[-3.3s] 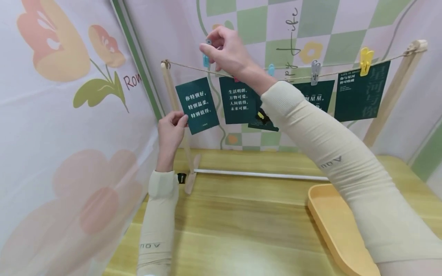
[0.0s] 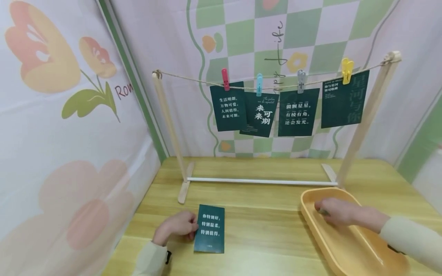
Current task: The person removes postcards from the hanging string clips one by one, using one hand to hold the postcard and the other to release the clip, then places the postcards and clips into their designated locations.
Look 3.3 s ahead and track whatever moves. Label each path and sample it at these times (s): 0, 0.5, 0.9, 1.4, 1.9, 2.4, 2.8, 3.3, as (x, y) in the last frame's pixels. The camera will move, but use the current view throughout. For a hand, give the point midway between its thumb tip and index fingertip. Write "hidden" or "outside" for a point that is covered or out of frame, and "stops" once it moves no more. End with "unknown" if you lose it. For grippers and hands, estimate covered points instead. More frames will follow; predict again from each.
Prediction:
left hand: (206, 229) (205, 231) (203, 225) (200, 198) (192, 175) (195, 153) (208, 132) (216, 118)
right hand: (331, 216) (331, 215) (325, 198) (321, 154) (302, 125) (271, 107) (252, 77) (234, 68)

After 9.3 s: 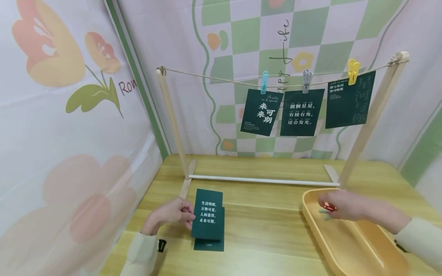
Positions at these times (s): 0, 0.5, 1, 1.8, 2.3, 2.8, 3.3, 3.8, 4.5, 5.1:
green postcard reading 生活明朗: (208, 215) (208, 225) (209, 227) stops
red clothespin: (328, 207) (331, 221) (330, 223) (340, 227) stops
left hand: (203, 219) (203, 229) (206, 230) (209, 227) (213, 212) (219, 193) (224, 178) (234, 162) (241, 136) (243, 122)
right hand: (337, 213) (344, 225) (341, 224) (332, 206) (320, 166) (321, 135) (321, 101) (305, 86) (280, 75) (275, 70)

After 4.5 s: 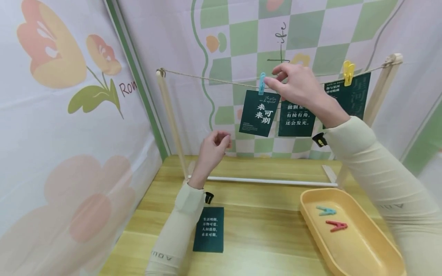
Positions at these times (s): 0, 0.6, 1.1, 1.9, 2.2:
left hand: (239, 136) (241, 123) (249, 114) (255, 118) (257, 119)

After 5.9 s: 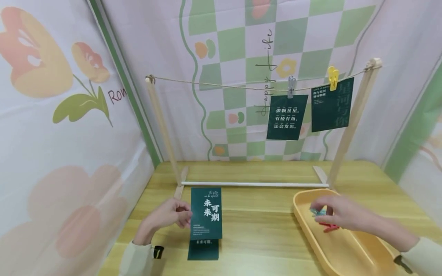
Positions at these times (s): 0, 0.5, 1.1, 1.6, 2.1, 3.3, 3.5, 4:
green postcard reading 未来可期: (207, 214) (204, 223) (203, 229) (204, 233) stops
light blue clothespin: (318, 212) (326, 228) (329, 229) (331, 230) (333, 234) stops
left hand: (201, 217) (199, 225) (198, 231) (199, 236) (202, 228) (242, 173) (248, 160) (262, 139)
right hand: (322, 216) (334, 234) (334, 235) (335, 235) (335, 209) (313, 100) (311, 85) (305, 75)

